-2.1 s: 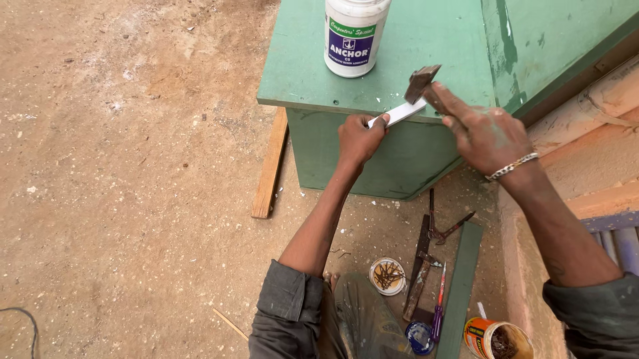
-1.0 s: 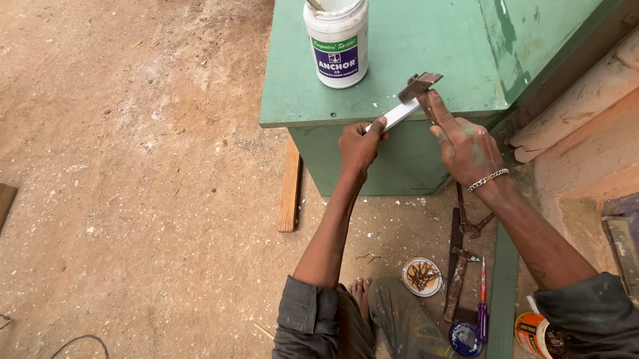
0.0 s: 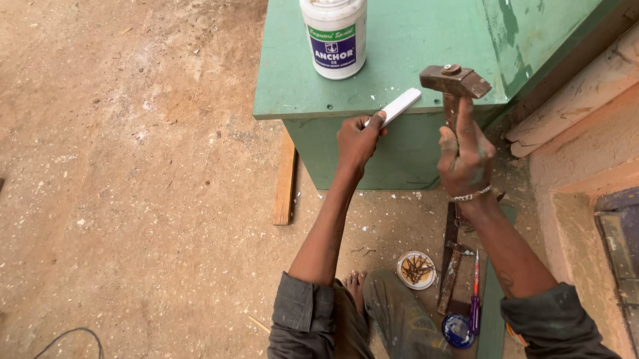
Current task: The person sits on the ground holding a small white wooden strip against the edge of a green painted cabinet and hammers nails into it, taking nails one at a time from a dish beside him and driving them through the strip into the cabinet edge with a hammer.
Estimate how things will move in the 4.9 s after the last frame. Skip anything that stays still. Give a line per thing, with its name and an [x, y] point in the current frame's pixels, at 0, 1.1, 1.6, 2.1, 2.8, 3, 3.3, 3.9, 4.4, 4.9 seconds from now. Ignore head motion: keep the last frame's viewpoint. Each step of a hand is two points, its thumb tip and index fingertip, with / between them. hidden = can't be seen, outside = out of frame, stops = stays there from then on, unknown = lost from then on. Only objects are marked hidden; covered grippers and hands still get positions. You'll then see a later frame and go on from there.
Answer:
hammer with dark wooden handle: [452, 108] [474, 86] [462, 83] [451, 81] [466, 90] [448, 102] [446, 107] [425, 258] [411, 332] [412, 326]
small white strip: [394, 108] [408, 100] [413, 97] [418, 93] [407, 105] [401, 109] [402, 113] [416, 113] [404, 158] [403, 137]
left hand: [381, 113]/[380, 137] [396, 128]/[393, 113] unknown
right hand: [435, 132]/[450, 93] [455, 118]/[469, 73] unknown

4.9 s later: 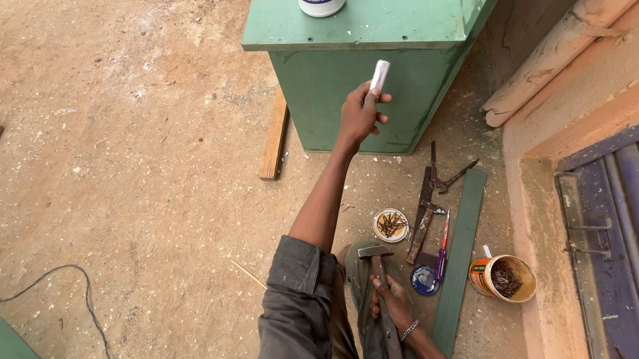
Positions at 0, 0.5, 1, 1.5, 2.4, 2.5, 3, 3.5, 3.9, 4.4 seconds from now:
hammer with dark wooden handle: [380, 276] [423, 221] [426, 43] [404, 45] [414, 55] [420, 49] [437, 43] [411, 60] [409, 169] [374, 251]
small white strip: [377, 83] [374, 63] [379, 61] [378, 63] [379, 61] [379, 61] [379, 61] [380, 61] [381, 53] [376, 64]
left hand: [377, 85]/[382, 77] [374, 59]/[374, 71] [375, 63]/[377, 84] [375, 64]/[377, 86] [374, 63]/[371, 76] [374, 63]/[368, 73] [373, 63]/[363, 69] [374, 63]/[364, 70] [376, 63]/[369, 56] [370, 76]/[364, 58]
right hand: [373, 275]/[367, 275] [417, 229]/[426, 208] [427, 79]/[434, 34] [419, 73]/[423, 26] [416, 83]/[428, 42] [419, 71]/[438, 35] [423, 64]/[441, 42] [410, 83]/[424, 59] [394, 182]/[397, 178] [367, 248]/[368, 249]

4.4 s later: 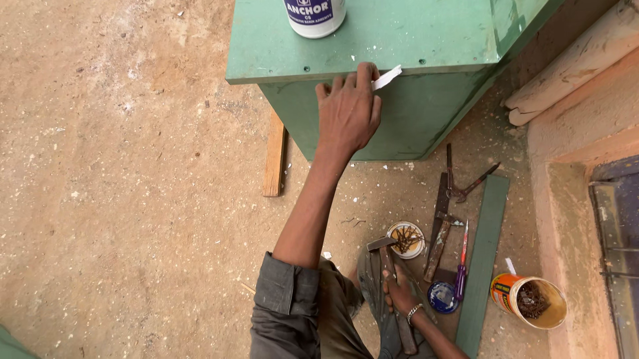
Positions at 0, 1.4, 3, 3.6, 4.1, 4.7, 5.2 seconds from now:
hammer with dark wooden handle: [388, 267] [457, 76] hidden hidden [427, 41] [419, 44] [415, 49]
small white strip: [383, 80] [374, 63] hidden hidden [373, 57] [374, 62] [373, 63]
left hand: [377, 94]/[370, 75] [372, 72]/[362, 64] unknown
right hand: [381, 266]/[381, 264] [459, 112]/[478, 64] unknown

